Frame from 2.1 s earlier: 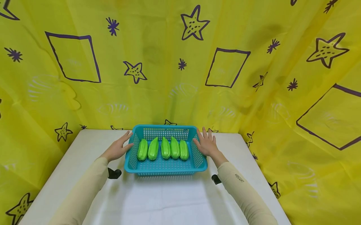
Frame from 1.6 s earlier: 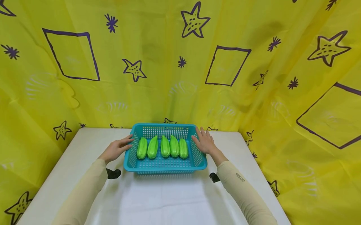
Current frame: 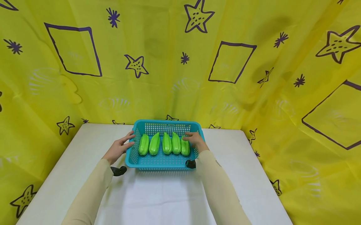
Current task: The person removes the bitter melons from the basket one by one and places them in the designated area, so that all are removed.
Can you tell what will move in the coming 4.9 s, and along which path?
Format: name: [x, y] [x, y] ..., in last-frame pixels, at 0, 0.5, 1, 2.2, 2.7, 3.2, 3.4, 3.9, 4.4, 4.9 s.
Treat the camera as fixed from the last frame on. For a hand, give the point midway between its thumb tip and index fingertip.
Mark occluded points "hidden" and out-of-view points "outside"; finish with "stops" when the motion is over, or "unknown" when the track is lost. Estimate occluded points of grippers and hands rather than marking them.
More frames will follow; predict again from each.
green bitter melon: [185, 147] [185, 147] [185, 147] [186, 147] [185, 145] [185, 137] [185, 130] [190, 125] [203, 127] [212, 136]
right hand: [186, 136] [185, 139] [185, 141] [185, 141] [184, 139] [184, 130] [185, 125] [190, 119] [204, 122] [214, 131]

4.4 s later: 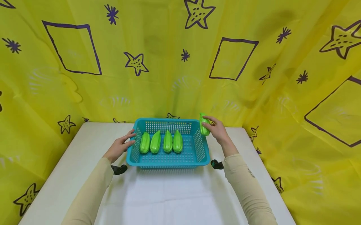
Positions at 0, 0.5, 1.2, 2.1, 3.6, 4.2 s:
green bitter melon: [204, 126] [213, 134] [210, 142] stops
right hand: [205, 120] [215, 129] [212, 137] [211, 137] [215, 110] [203, 110]

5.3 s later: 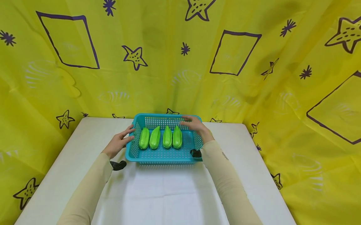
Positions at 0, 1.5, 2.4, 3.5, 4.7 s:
green bitter melon: [177, 137] [177, 139] [178, 139] [181, 129] [184, 123]
right hand: [183, 120] [177, 135] [177, 137] [180, 126] [184, 119]

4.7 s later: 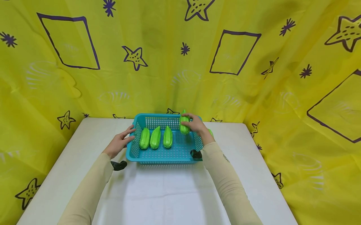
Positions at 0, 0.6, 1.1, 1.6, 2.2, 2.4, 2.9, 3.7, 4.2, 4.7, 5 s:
green bitter melon: [184, 123] [192, 118] [198, 118] [210, 119] [217, 127] [218, 128] [220, 130] [220, 139] stops
right hand: [184, 119] [192, 113] [199, 113] [211, 114] [217, 122] [218, 123] [221, 126] [220, 135] stops

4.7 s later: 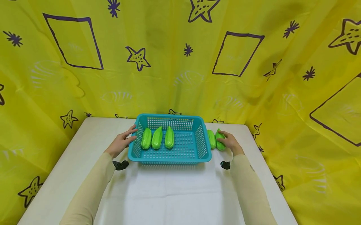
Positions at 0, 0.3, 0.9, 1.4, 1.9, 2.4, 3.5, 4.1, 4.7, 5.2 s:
right hand: [221, 135] [221, 136] [227, 131] [229, 124] [221, 118] [208, 118] [184, 117] [177, 125] [171, 131] [168, 135]

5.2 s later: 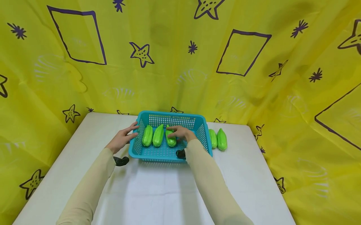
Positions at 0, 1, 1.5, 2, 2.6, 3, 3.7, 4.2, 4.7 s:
green bitter melon: [171, 137] [172, 137] [174, 137] [178, 134] [183, 132] [185, 129] [198, 123] [212, 125] [221, 127]
right hand: [169, 133] [170, 135] [171, 134] [177, 130] [182, 128] [184, 124] [199, 117] [214, 120] [224, 121]

